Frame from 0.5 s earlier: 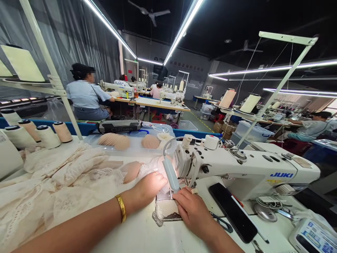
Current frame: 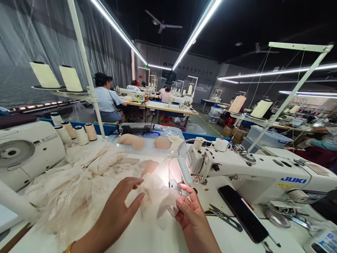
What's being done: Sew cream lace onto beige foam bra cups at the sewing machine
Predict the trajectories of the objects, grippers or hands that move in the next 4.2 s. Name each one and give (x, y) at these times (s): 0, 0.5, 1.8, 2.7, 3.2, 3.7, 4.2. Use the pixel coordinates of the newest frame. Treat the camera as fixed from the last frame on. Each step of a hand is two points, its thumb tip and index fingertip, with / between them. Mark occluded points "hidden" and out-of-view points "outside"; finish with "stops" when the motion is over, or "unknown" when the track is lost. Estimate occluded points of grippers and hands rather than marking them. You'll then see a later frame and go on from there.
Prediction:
foam bra cup with cream lace: (160, 197) (165, 226) (174, 218) (179, 211) (188, 213) (188, 213) (185, 203)
left hand: (143, 198)/(144, 188) (165, 216)/(170, 206) (172, 200)/(177, 199) (168, 215)/(172, 225) (169, 215)/(178, 221) (170, 213)/(180, 221) (172, 198)/(172, 202)
right hand: (179, 195)/(180, 186) (182, 226)/(176, 212) (183, 216)/(188, 198) (188, 194)/(182, 202) (194, 196)/(184, 197) (194, 196)/(187, 198) (196, 196)/(186, 196)

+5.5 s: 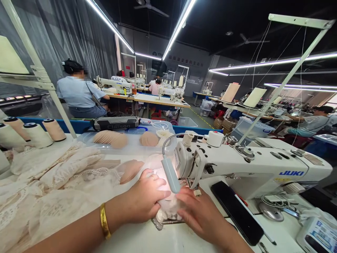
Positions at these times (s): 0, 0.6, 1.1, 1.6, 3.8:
foam bra cup with cream lace: (168, 200) (175, 200) (171, 198) (171, 196) (164, 179)
left hand: (158, 203)/(163, 202) (154, 211)/(160, 213) (156, 195)/(164, 202) unknown
right hand: (179, 209)/(174, 198) (192, 205)/(190, 213) (183, 200)/(176, 194) (186, 196)/(180, 194) (181, 201)/(174, 193)

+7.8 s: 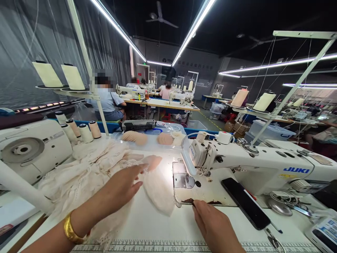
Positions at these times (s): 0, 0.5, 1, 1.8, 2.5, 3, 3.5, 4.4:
cream lace piece: (159, 188) (172, 218) (171, 225) (173, 205) (169, 204) (175, 202) (178, 207) (179, 190)
beige foam bra cup: hidden hidden hidden (155, 162) (155, 160) (172, 190) (178, 206) (184, 187)
black scissors: (211, 203) (225, 198) stops
left hand: (141, 183)/(151, 169) (166, 225)/(163, 233) (170, 193)/(170, 199) (174, 189)/(166, 190) (155, 162)/(154, 161) (169, 172)/(168, 176) (173, 199)/(175, 195) (173, 189)/(175, 195)
right hand: (196, 207)/(192, 206) (194, 212)/(187, 206) (179, 210)/(175, 203) (183, 188)/(185, 197) (184, 182)/(183, 192) (196, 181)/(186, 189) (191, 196)/(184, 195) (195, 190)/(186, 191)

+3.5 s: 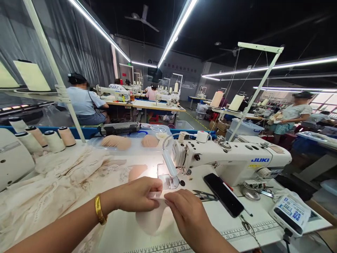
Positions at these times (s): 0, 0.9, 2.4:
cream lace piece: (157, 213) (163, 194) (155, 175)
beige foam bra cup: (153, 213) (166, 190) (163, 178)
left hand: (155, 205)/(156, 200) (157, 193)/(159, 200) (168, 186)/(167, 188)
right hand: (171, 199)/(164, 199) (179, 192)/(170, 193) (181, 193)/(172, 190)

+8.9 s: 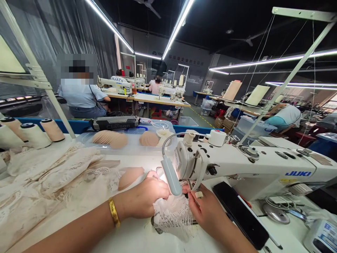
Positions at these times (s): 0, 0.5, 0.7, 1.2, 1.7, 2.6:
cream lace piece: (173, 211) (168, 198) (172, 201) (174, 204) (170, 196) (168, 191)
beige foam bra cup: (170, 200) (168, 200) (171, 201) (172, 203) (170, 196) (168, 191)
right hand: (191, 194)/(182, 192) (182, 205)/(177, 209) (193, 197)/(179, 195) (190, 200)/(183, 207) (183, 201)/(176, 190) (188, 193)/(184, 193)

